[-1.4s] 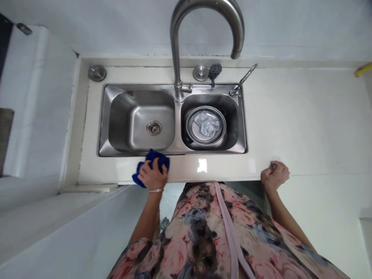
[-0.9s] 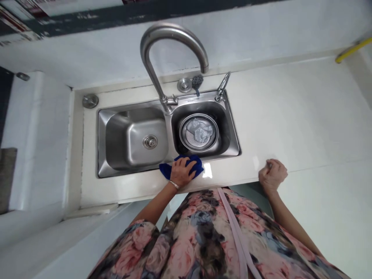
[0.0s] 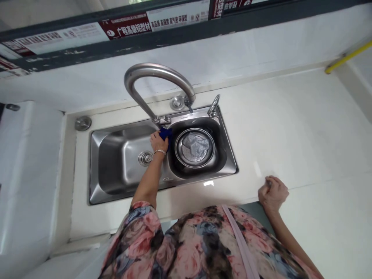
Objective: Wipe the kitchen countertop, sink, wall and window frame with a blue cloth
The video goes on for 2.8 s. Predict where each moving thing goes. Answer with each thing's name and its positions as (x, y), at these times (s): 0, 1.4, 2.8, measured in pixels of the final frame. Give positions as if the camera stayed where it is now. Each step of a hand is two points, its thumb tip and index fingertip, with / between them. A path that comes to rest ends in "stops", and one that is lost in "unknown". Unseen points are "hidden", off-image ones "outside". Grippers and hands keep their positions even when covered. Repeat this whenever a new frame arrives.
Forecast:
blue cleaning cloth: (165, 136) (171, 169) (199, 123)
left hand: (166, 139)/(160, 134) (169, 173)/(169, 166) (210, 130)/(209, 133)

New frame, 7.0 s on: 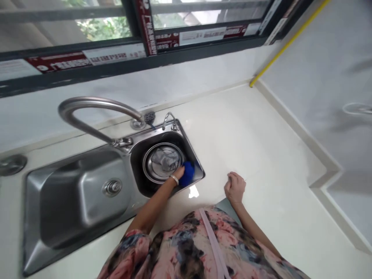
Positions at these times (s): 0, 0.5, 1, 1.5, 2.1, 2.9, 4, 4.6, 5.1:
blue cleaning cloth: (187, 173) (188, 174) (189, 174) (206, 183) (201, 153) (203, 153) (191, 130) (201, 120) (237, 172)
right hand: (231, 180)/(229, 175) (231, 180)/(228, 174) (230, 180)/(228, 174) (229, 180)/(227, 173) (228, 179)/(226, 173) (227, 178)/(225, 172) (252, 194)/(246, 193) (280, 222)/(281, 214) (280, 222)/(281, 213)

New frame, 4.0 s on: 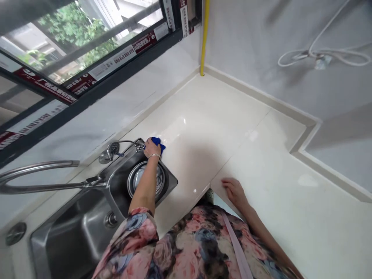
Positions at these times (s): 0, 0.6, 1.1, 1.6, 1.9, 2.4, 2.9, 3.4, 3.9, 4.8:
blue cleaning cloth: (157, 145) (164, 131) (213, 168) (203, 133) (175, 122) (155, 128) (207, 139) (287, 199) (300, 215) outside
left hand: (159, 144)/(152, 139) (174, 130)/(172, 124) (224, 177)/(225, 168) (213, 137)/(213, 130) (182, 121)/(180, 116) (164, 125)/(160, 120) (216, 143)/(216, 135) (292, 220)/(312, 213) (272, 163)/(270, 149) (270, 155)/(262, 142)
right hand: (230, 186)/(224, 186) (270, 204)/(269, 195) (270, 203)/(268, 194) (269, 203)/(268, 194) (271, 204)/(269, 195) (268, 202)/(266, 192) (266, 199)/(264, 188) (303, 229)/(308, 222) (285, 204)/(293, 196) outside

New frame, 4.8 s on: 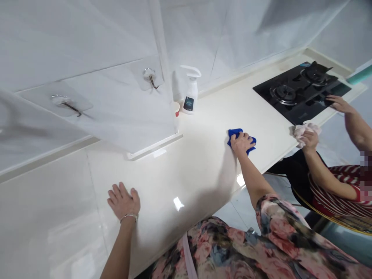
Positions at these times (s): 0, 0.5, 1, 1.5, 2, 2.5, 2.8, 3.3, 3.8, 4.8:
blue cleaning cloth: (241, 140) (195, 145) (176, 194) (237, 175) (211, 189) (244, 169) (255, 162) (189, 179) (199, 204) (182, 206)
left hand: (132, 189)/(119, 185) (132, 190)/(119, 185) (132, 188)/(120, 183) (133, 188)/(121, 182) (155, 178)/(152, 168) (159, 177)/(154, 167) (159, 177)/(153, 167) (160, 177)/(154, 166) (157, 186)/(156, 174) (118, 240)/(108, 226)
right hand: (234, 136)/(238, 133) (185, 146)/(188, 138) (164, 209)/(164, 193) (230, 174)/(231, 168) (198, 194)/(205, 182) (237, 170)/(241, 163) (243, 156)/(252, 154) (177, 187)/(181, 172) (191, 215)/(191, 201) (172, 214)/(174, 199)

